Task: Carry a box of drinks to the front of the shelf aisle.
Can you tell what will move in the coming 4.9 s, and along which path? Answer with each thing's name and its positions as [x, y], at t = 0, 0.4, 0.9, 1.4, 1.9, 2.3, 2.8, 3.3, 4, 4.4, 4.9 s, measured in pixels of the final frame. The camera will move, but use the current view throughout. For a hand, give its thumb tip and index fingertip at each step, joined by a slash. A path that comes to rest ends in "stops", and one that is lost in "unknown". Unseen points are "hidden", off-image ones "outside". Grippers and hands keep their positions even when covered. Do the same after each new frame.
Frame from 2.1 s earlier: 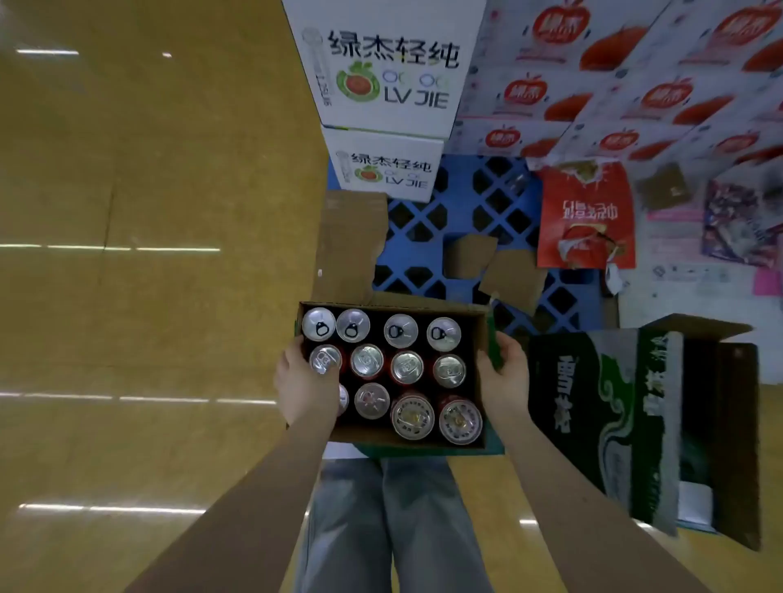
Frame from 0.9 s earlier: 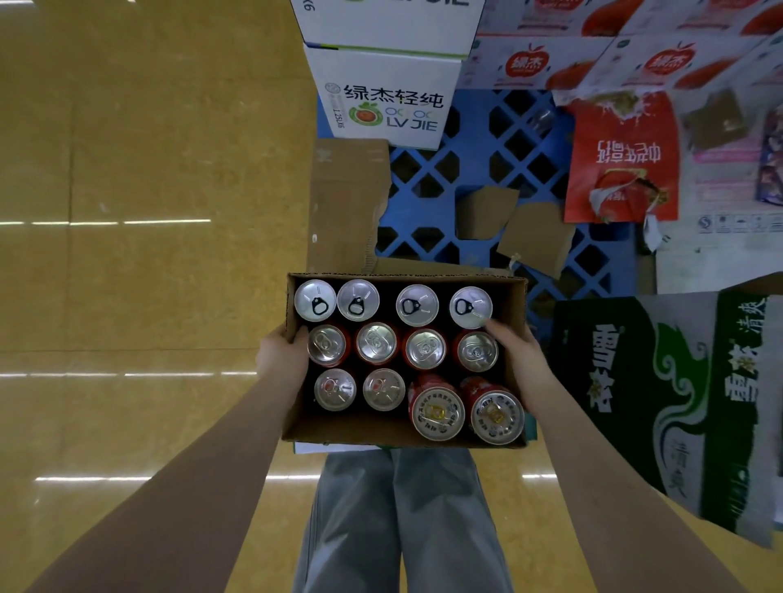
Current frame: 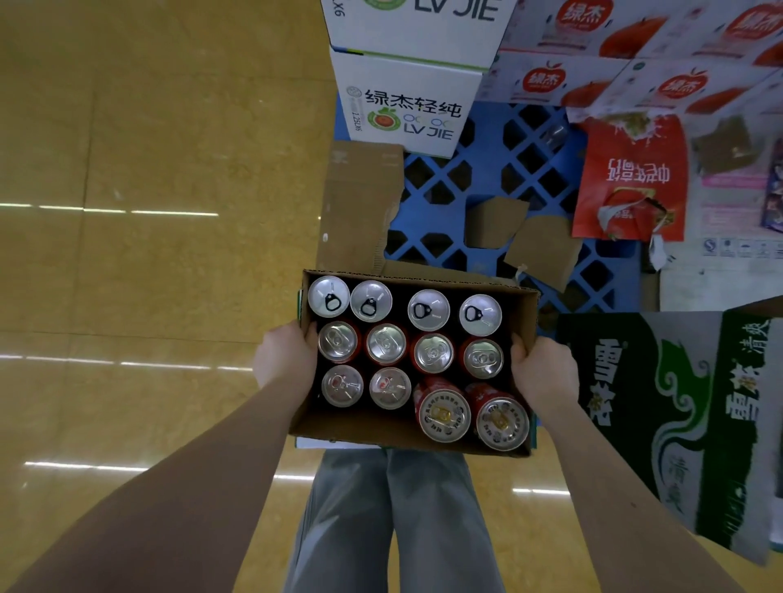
open cardboard box of cans: [416, 363] [393, 377] [126, 507] outside outside outside outside outside outside outside outside
left hand: [309, 319]/[298, 344] [265, 331]/[254, 360] outside outside outside outside outside outside outside outside outside
right hand: [516, 334]/[523, 363] [507, 341]/[517, 370] [286, 367]/[297, 423] outside outside outside outside outside outside outside outside

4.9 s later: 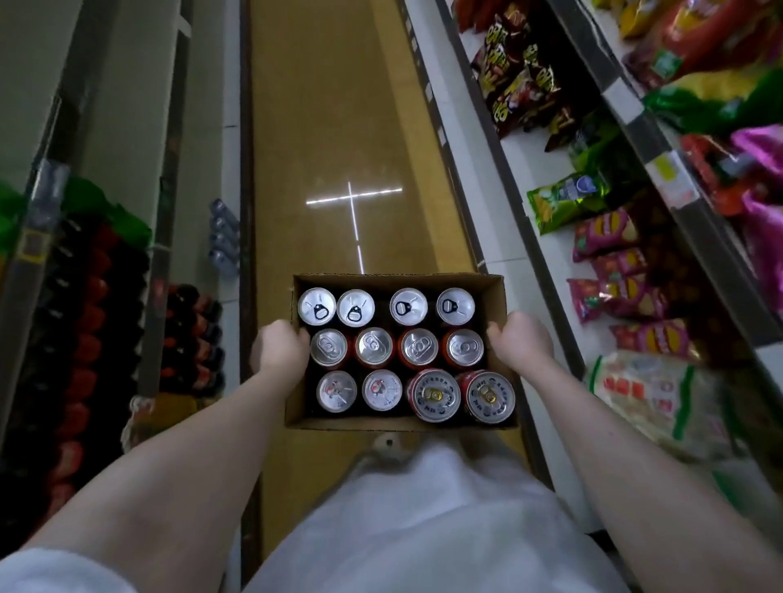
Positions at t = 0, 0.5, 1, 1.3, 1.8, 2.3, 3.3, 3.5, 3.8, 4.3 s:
open cardboard box of cans: [400, 352] [387, 162] [354, 42] outside outside outside [314, 75] [314, 76] [313, 73] [314, 69]
left hand: [299, 328]/[294, 345] [306, 156]/[304, 169] [288, 47]/[289, 55] outside outside outside [284, 76]/[281, 82] [285, 77]/[282, 82] [285, 70]/[282, 76] [287, 49]/[286, 52]
right hand: [494, 320]/[504, 334] [447, 129]/[456, 141] [404, 17]/[411, 22] outside outside outside [338, 67]/[340, 67] [339, 69]/[341, 70] [337, 68]/[340, 67] [325, 47]/[329, 49]

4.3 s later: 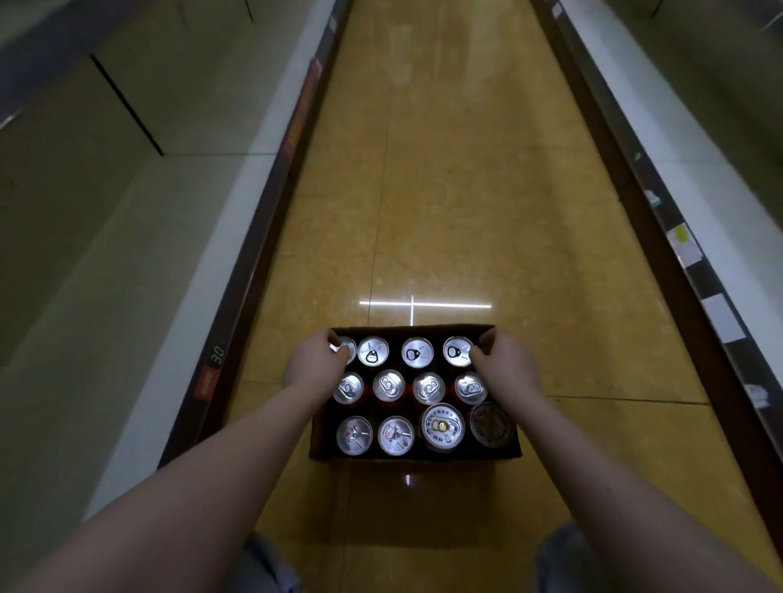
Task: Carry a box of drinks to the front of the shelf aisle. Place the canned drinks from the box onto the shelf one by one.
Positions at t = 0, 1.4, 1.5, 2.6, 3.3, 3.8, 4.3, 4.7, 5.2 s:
slim coconut drink can: [346, 350] [348, 352] [347, 354] [342, 325] [333, 320] [135, 408] hidden hidden hidden
left hand: [344, 342]/[338, 344] [360, 362]/[357, 357] [361, 366]/[356, 360] [356, 332]/[334, 315] [314, 276]/[305, 277] [93, 317]/[68, 347] unknown
right hand: [474, 345]/[482, 341] [358, 353]/[356, 331] [356, 352]/[354, 333] [363, 306]/[354, 301] [340, 245]/[327, 246] [139, 314]/[85, 340] unknown

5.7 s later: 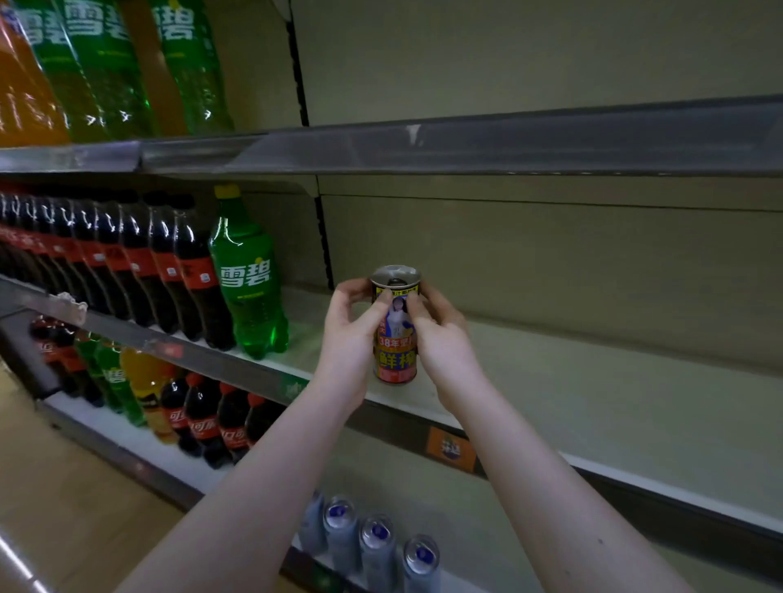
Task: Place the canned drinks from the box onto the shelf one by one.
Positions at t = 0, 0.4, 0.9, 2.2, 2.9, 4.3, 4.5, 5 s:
slim coconut drink can: [395, 324] [380, 322] [373, 327] hidden hidden hidden hidden hidden
left hand: [391, 291]/[382, 281] [369, 292]/[364, 281] [356, 297]/[347, 279] unknown
right hand: [406, 291]/[402, 275] [384, 293]/[388, 278] [375, 296]/[393, 281] unknown

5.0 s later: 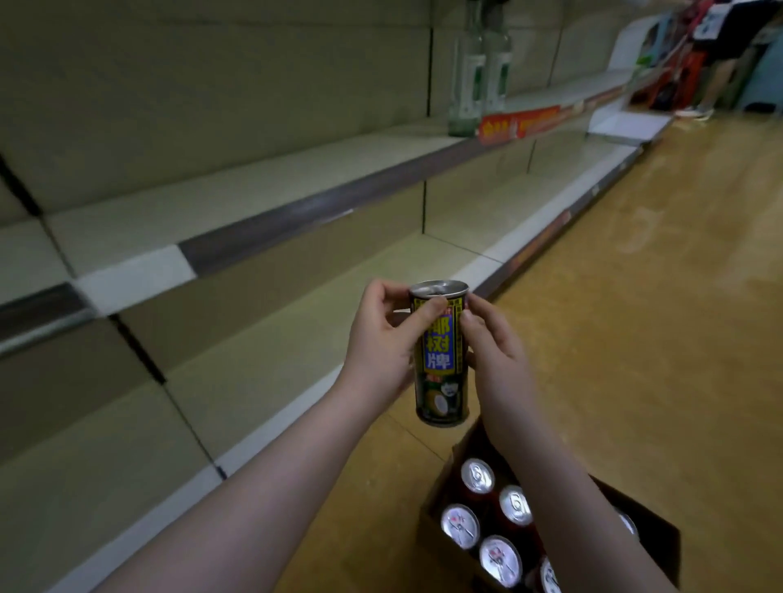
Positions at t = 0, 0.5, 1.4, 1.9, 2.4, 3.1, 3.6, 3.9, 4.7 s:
slim coconut drink can: [440, 355] [131, 259] hidden hidden hidden hidden hidden hidden hidden
left hand: [439, 298]/[419, 297] [58, 140]/outside unknown
right hand: [461, 314]/[455, 291] [120, 174]/[84, 147] unknown

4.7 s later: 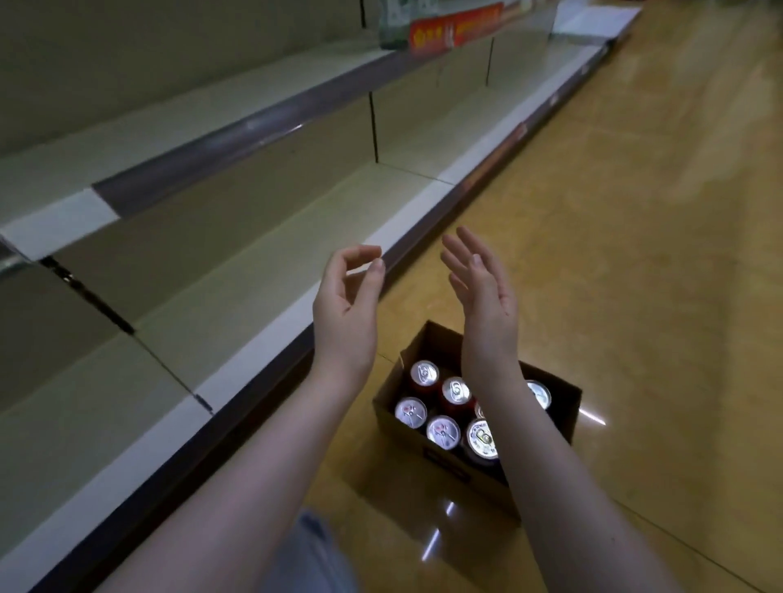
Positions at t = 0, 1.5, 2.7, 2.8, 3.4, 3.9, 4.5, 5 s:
slim coconut drink can: hidden [493, 377] [472, 351] [467, 352] [399, 359] [115, 350] hidden hidden
left hand: [376, 256]/[383, 247] [451, 364]/[453, 358] [464, 348]/[457, 328] [454, 345]/[450, 327] [382, 342]/[409, 337] [70, 341]/[141, 311] unknown
right hand: [470, 258]/[454, 229] [478, 388]/[507, 369] [461, 333]/[482, 304] [454, 330]/[474, 303] [413, 316]/[395, 311] [68, 306]/[70, 284] unknown

